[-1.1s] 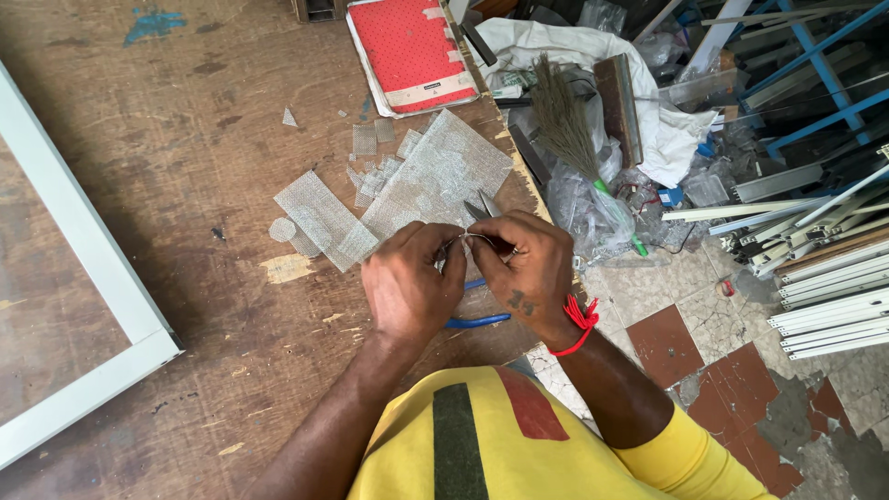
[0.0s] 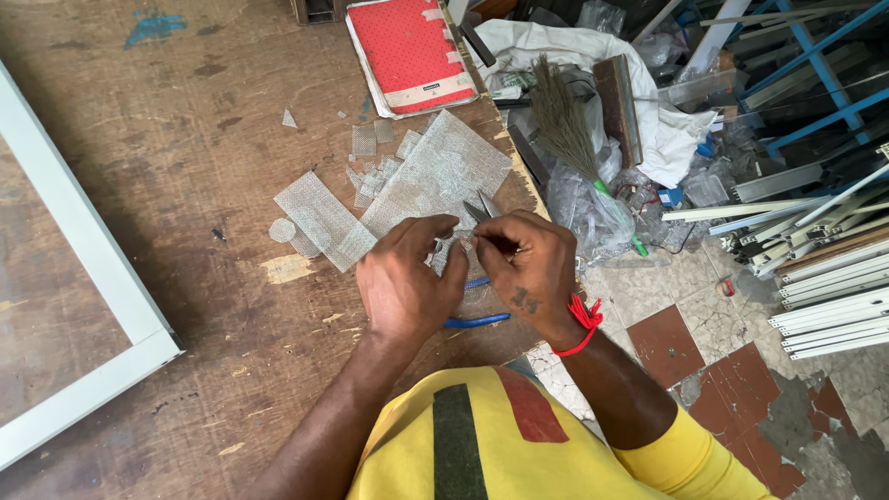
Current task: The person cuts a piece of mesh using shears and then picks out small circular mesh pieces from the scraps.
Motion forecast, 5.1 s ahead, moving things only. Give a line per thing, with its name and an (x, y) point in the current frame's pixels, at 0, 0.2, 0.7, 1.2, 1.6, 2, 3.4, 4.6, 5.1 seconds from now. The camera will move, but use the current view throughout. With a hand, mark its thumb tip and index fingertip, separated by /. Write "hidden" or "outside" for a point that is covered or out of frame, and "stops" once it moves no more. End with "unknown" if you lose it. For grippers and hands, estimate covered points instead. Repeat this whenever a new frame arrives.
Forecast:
round wire mesh cutout: (460, 243) (462, 247) (460, 246) (461, 248) (457, 247) (465, 249) (503, 208) (450, 201) (446, 209)
left hand: (454, 241)/(450, 222) (454, 243)/(456, 233) (450, 246)/(450, 230) (460, 245)/(456, 239) (452, 247)/(453, 228) (454, 248)/(455, 242) (429, 232)/(426, 187) (445, 217)/(433, 182) (428, 219)/(432, 188)
right hand: (479, 237)/(477, 226) (479, 242)/(475, 234) (481, 239)/(476, 227) (479, 242)/(474, 232) (479, 242)/(476, 229) (478, 244)/(474, 236) (552, 217)/(483, 193) (477, 232)/(483, 196) (467, 240)/(476, 206)

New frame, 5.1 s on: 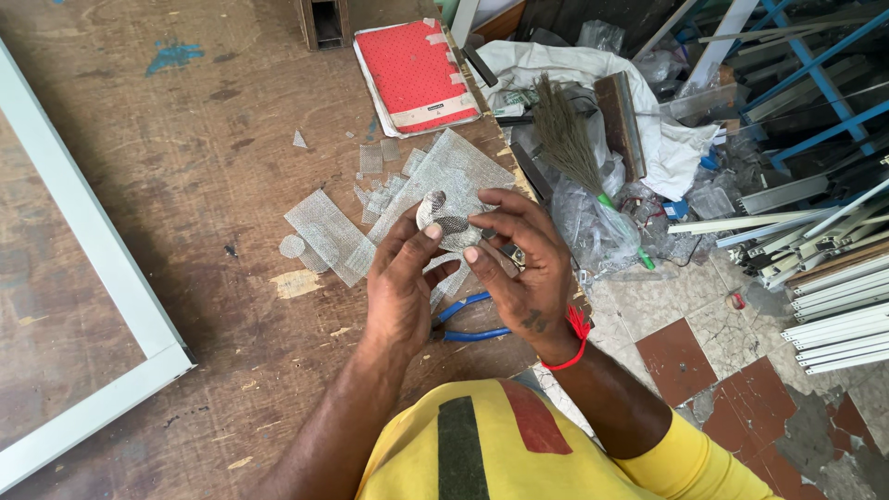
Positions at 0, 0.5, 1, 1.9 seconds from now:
right hand: (467, 252)/(475, 219) (467, 249)/(467, 231) (469, 249)/(464, 238) (500, 237)/(495, 220)

